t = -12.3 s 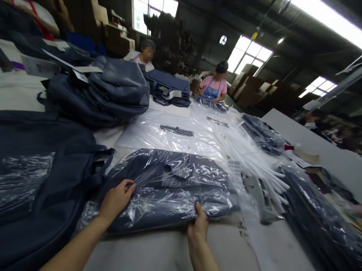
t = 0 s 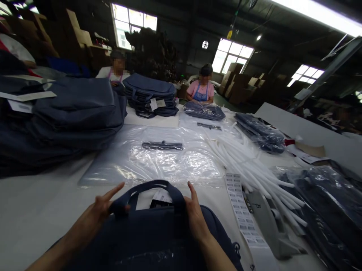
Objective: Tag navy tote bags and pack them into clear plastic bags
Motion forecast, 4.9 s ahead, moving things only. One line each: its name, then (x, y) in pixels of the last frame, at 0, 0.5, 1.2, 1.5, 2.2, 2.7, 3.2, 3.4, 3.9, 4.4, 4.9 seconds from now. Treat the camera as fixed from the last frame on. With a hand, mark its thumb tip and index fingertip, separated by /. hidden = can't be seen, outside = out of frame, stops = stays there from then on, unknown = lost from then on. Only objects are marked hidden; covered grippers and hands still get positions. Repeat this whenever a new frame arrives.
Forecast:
navy tote bag: (147, 245) (165, 240) (167, 228) (169, 229) (174, 231) stops
black hang tag: (160, 204) (160, 204) (160, 204) (160, 204) (177, 207) (171, 206) (172, 199) (169, 201) (168, 199) (171, 196) (183, 190)
white barcode hang tag: (162, 196) (162, 196) (164, 204) (173, 206) (188, 208) (186, 205) (190, 203) (189, 204) (186, 206) (193, 221) (195, 199)
left hand: (106, 192)/(129, 192) (156, 184)/(160, 178) (159, 195)/(166, 192) unknown
right hand: (188, 199)/(185, 184) (194, 201)/(190, 199) (172, 208)/(165, 213) (175, 202)/(173, 193) (190, 203)/(193, 203) (192, 208)/(189, 214) (196, 206)/(192, 209) (196, 205)/(192, 206) (194, 205)/(191, 207) (190, 216)/(189, 205) (196, 188)/(201, 186)

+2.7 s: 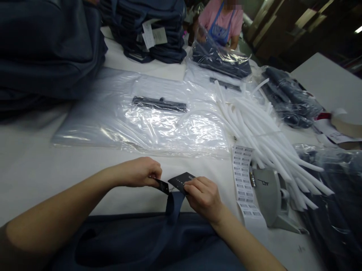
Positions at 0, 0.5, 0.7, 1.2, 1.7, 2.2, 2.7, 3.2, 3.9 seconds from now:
black hang tag: (162, 185) (163, 177) (158, 179) (158, 177) (161, 175) (179, 170) (177, 165) (168, 174) hidden
white barcode hang tag: (182, 181) (187, 181) (186, 182) (182, 183) (188, 197) (194, 174) (193, 174) (191, 174) (196, 173)
left hand: (157, 185)/(154, 185) (158, 168)/(157, 172) (158, 170)/(157, 171) (158, 167)/(156, 168) (160, 164)/(158, 159) (188, 161)/(186, 155) (186, 149)/(186, 145) (175, 165)/(183, 156) (193, 169)/(193, 159)
right hand: (189, 188)/(184, 193) (195, 186)/(189, 189) (195, 185)/(189, 186) (192, 184)/(188, 186) (186, 193)/(186, 179) (198, 163)/(204, 161) (201, 162)/(202, 163) stops

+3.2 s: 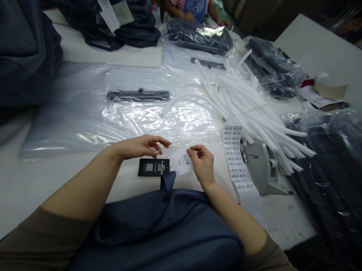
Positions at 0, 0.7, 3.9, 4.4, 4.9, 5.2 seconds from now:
navy tote bag: (158, 232) (158, 232) (125, 244) (123, 234) (133, 238) (134, 235)
left hand: (161, 156)/(169, 146) (179, 156)/(180, 147) (10, 240)/(20, 241) (43, 206)/(63, 222) (34, 225)/(36, 230) (28, 218)/(33, 207)
right hand: (189, 149)/(190, 149) (189, 150)/(188, 149) (192, 176)/(199, 184) (197, 176)/(199, 179) unknown

